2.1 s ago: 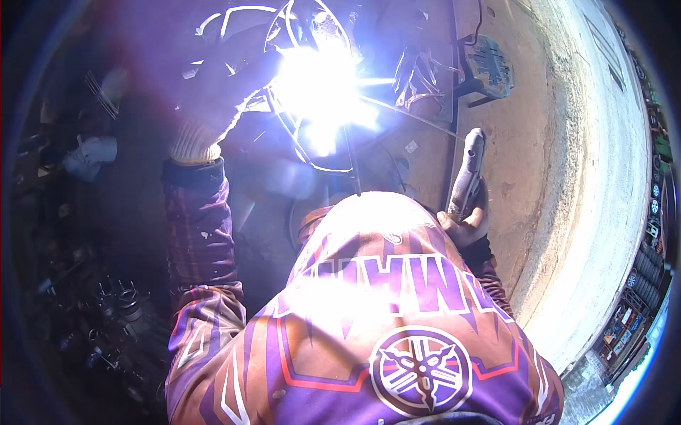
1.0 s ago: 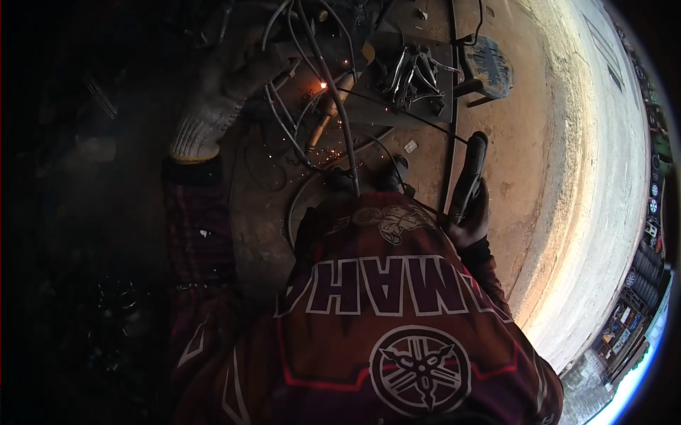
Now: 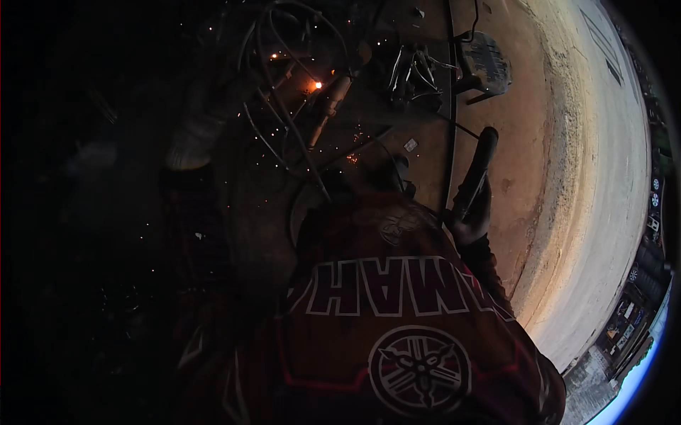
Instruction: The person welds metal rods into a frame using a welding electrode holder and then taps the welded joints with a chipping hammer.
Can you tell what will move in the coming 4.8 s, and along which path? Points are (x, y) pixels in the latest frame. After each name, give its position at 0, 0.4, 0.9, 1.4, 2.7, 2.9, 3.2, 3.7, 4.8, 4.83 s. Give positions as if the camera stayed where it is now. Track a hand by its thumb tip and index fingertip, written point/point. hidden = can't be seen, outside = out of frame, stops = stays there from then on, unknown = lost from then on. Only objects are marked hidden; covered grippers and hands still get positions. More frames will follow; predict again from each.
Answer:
dome-shaped metal rod frame: (296, 93) (285, 91) (266, 89) (267, 87) (273, 57) (276, 50) (267, 32) (242, 25) (298, 50) (302, 53)
welding electrode holder: (476, 173) (481, 175) (488, 165) (492, 163) (499, 172) (500, 170) (504, 167) (504, 162) (497, 154) (497, 155)
left hand: (243, 73)/(247, 44) (236, 82)/(240, 58) (209, 82)/(210, 64) (204, 90)/(205, 53) (177, 108)/(189, 37) (170, 102)/(191, 37) (200, 101)/(179, 16) (280, 86)/(276, 29) (302, 72)/(316, 35) (304, 71)/(320, 32)
right hand: (441, 209)/(472, 170) (446, 210)/(480, 175) (456, 198)/(482, 169) (461, 189)/(481, 166) (475, 185)/(490, 173) (476, 184)/(489, 175) (478, 181)/(491, 173) (474, 179)/(490, 169) (471, 174)/(487, 161) (471, 174)/(487, 162)

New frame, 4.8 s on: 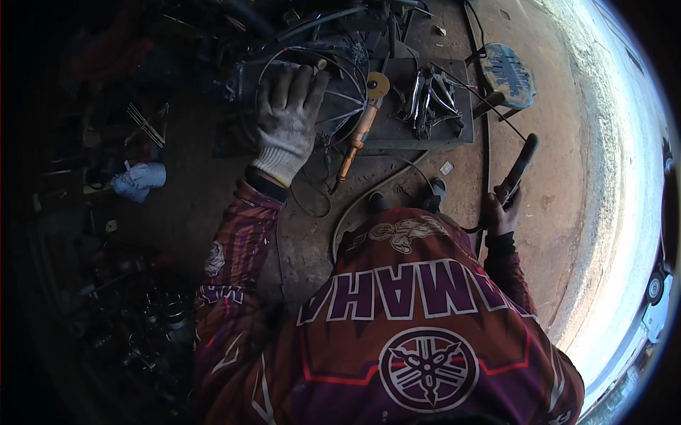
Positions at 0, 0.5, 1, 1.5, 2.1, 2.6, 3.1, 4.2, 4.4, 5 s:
dome-shaped metal rod frame: (311, 96) (323, 77) (297, 185) (325, 177) (326, 170) (328, 170) (330, 170) (334, 171) (329, 168) (329, 174)
welding electrode holder: (516, 172) (520, 175) (521, 146) (515, 149) (499, 170) (491, 167) (489, 161) (556, 23) hidden outside
left hand: (316, 111)/(323, 75) (333, 136)/(331, 87) (341, 192)/(293, 196) (363, 179)/(330, 181) (360, 178)/(337, 176) (360, 177)/(338, 177) (360, 176)/(340, 177) (361, 176)/(338, 174) (360, 178)/(333, 174) (358, 174)/(325, 175)
right hand: (490, 194)/(508, 179) (494, 196)/(511, 181) (502, 178)/(513, 156) (496, 195)/(507, 158) (471, 226)/(494, 171) (470, 224)/(488, 170) (470, 218)/(487, 164) (538, 24)/(535, 24) unknown

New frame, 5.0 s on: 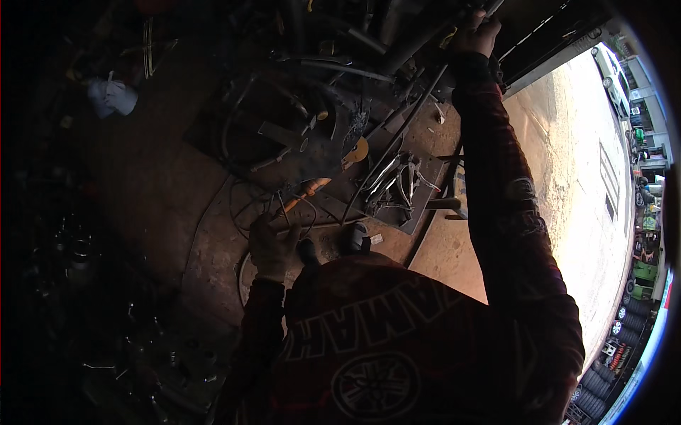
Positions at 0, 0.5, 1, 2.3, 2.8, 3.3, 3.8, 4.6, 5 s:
welding electrode holder: (484, 13) (477, 31) stops
chipping hammer: hidden hidden hidden (318, 61) (346, 84) (366, 72) (379, 67) (324, 192) (319, 189)
left hand: (299, 225)/(271, 212) (298, 226)/(272, 216) (299, 225)/(273, 215) (301, 224)/(277, 216) (302, 223)/(278, 213) (302, 223)/(277, 212) (304, 221)/(278, 212) (308, 225)/(286, 214) (307, 227)/(285, 215)
right hand: (481, 11)/(488, 12) (380, 85)/(390, 81) (349, 92)/(363, 79) (331, 73)/(334, 69) (347, 77)/(356, 67) (360, 78)/(367, 68) (371, 95)/(369, 100) (330, 228)/(327, 221) (335, 228)/(331, 221)

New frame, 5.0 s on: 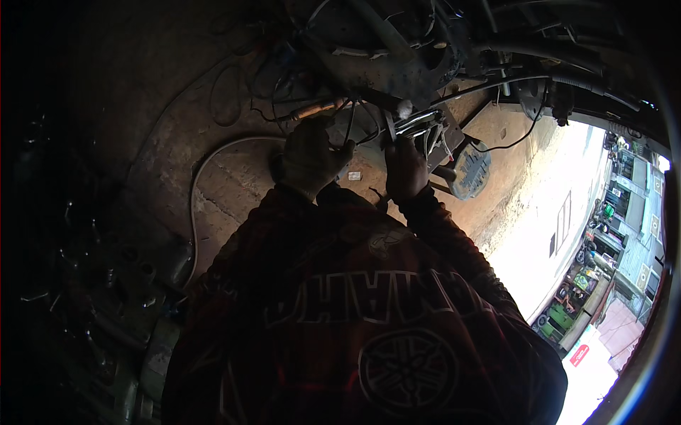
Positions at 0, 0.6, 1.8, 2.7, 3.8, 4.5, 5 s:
chipping hammer: (385, 108) (380, 107) (372, 117) (459, 37) outside stops
short metal pipe: (504, 81) (504, 81) (504, 81) (504, 81) (479, 97) (508, 114) hidden
left hand: (352, 143)/(332, 119) (352, 143)/(334, 122) (349, 142)/(330, 118) (346, 141)/(327, 112) (329, 149)/(312, 124) (340, 146)/(324, 122) (346, 148)/(325, 124)
right hand: (388, 157)/(387, 148) (388, 156)/(384, 148) (373, 156)/(379, 146) (432, 42)/(435, 41) (475, 109)/(480, 108) (478, 123)/(487, 117) unknown

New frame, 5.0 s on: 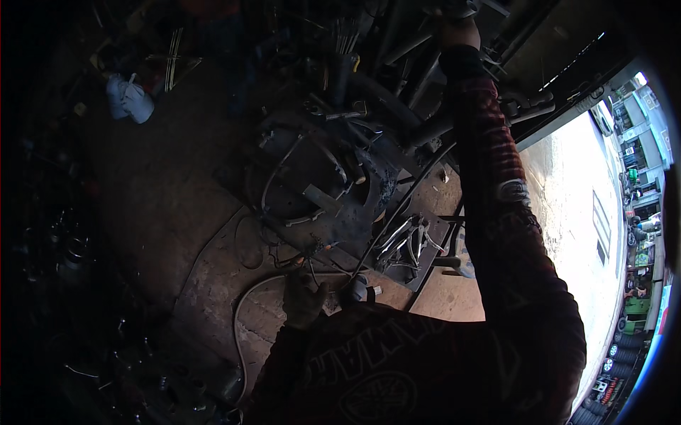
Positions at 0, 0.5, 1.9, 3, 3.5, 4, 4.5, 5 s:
welding electrode holder: (524, 114) (524, 114) (472, 139) (476, 324) (437, 326) (431, 314) (427, 310) (424, 314)
short metal pipe: (452, 13) (428, 14) hidden hidden hidden hidden hidden hidden
left hand: (325, 286)/(304, 272) (324, 288)/(301, 272) (317, 285)/(296, 268) (314, 288)/(295, 271) (323, 281)/(301, 264) stops
right hand: (430, 12)/(443, 7) (415, 10)/(428, 13) (467, 126)/(476, 116) (448, 326)/(453, 321) (419, 337)/(427, 324) (421, 328)/(431, 314) (426, 329)/(433, 319) (422, 335)/(432, 325)

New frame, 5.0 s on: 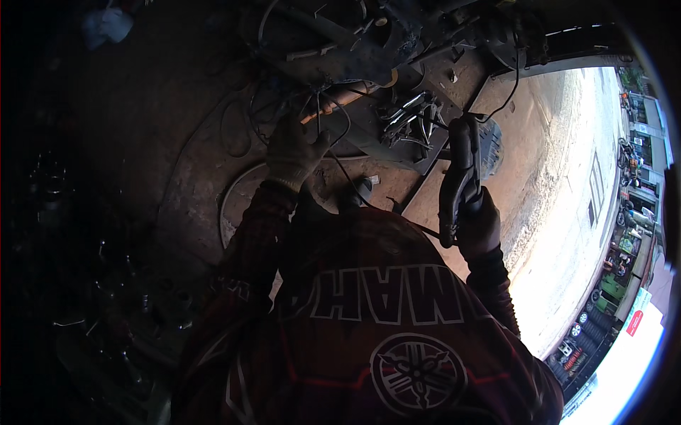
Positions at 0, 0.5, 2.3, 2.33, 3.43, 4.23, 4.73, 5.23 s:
dome-shaped metal rod frame: (301, 113) (300, 121) (299, 85) stops
welding electrode holder: (459, 175) (458, 183) (468, 154) (467, 153) (466, 155) (468, 146) stops
left hand: (324, 134)/(301, 110) (327, 140)/(300, 113) (326, 103)/(302, 81) (325, 101)/(301, 80) (323, 102)/(300, 74) (325, 93)/(302, 74) (325, 98)/(301, 64) (325, 97)/(299, 75)
right hand: (451, 207)/(462, 196) (450, 210)/(458, 200) (453, 180)/(463, 170) (455, 181)/(463, 170) (451, 181)/(462, 170) (458, 174)/(465, 163) stops

